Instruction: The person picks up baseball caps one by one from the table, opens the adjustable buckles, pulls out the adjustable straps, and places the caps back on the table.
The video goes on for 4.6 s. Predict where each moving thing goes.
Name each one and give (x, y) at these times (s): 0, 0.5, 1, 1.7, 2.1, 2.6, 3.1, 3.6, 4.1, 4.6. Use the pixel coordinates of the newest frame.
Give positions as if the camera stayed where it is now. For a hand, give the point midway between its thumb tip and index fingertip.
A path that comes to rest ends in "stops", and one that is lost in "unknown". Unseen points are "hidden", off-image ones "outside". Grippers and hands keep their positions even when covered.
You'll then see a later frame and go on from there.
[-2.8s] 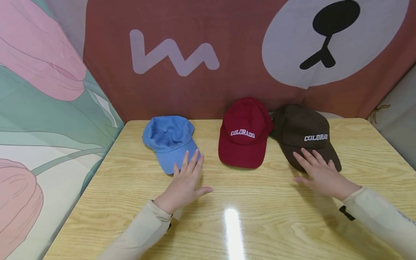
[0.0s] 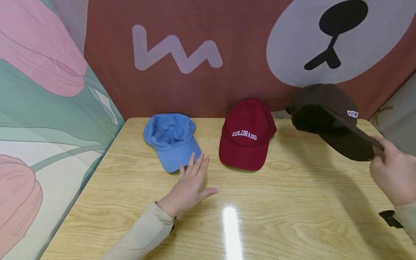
brown baseball cap: (328, 118) (312, 113) (297, 114) (279, 120) (269, 129) (259, 136) (250, 142) (243, 134) (235, 134) (214, 134)
left hand: (215, 174) (215, 172) (217, 168) (218, 157) (218, 153) (215, 148) (206, 145) (195, 131) (195, 122) (188, 112)
right hand: (380, 146) (373, 145) (362, 146) (347, 151) (339, 157) (329, 163) (320, 167) (312, 163) (285, 169) (274, 166)

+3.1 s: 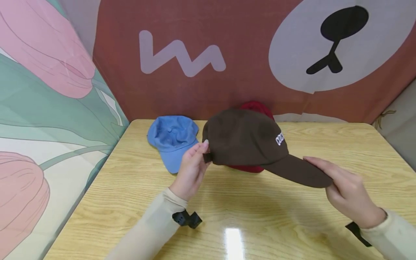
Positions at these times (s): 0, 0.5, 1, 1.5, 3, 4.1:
brown baseball cap: (252, 142) (245, 135) (238, 135) (217, 134) (255, 147) (262, 146)
left hand: (210, 146) (199, 131) (200, 123) (193, 112) (232, 145) (244, 158)
right hand: (321, 168) (314, 164) (287, 171) (276, 168) (280, 128) (275, 137)

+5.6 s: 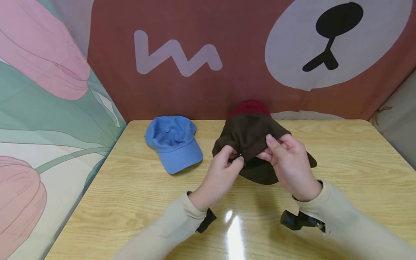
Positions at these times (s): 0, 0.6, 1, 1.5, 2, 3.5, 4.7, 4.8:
brown baseball cap: (255, 147) (255, 154) (247, 155) (238, 154) (240, 153) (240, 156) (242, 161) (242, 160)
left hand: (245, 158) (237, 148) (233, 134) (226, 119) (236, 117) (232, 116) (233, 121) (232, 120)
right hand: (269, 142) (265, 141) (259, 138) (248, 125) (246, 113) (247, 117) stops

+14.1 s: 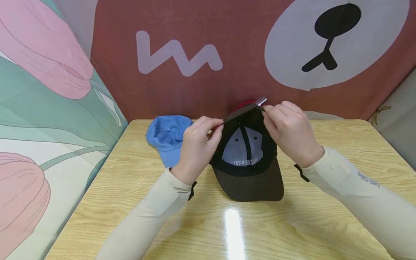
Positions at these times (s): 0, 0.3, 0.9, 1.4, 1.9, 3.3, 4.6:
brown baseball cap: (248, 154) (248, 153) (249, 151) (250, 145) (248, 146) (230, 138) (237, 128)
left hand: (225, 124) (224, 124) (224, 128) (225, 134) (215, 135) (199, 123) (191, 118)
right hand: (265, 112) (265, 111) (270, 111) (268, 108) (273, 107) (252, 141) (273, 147)

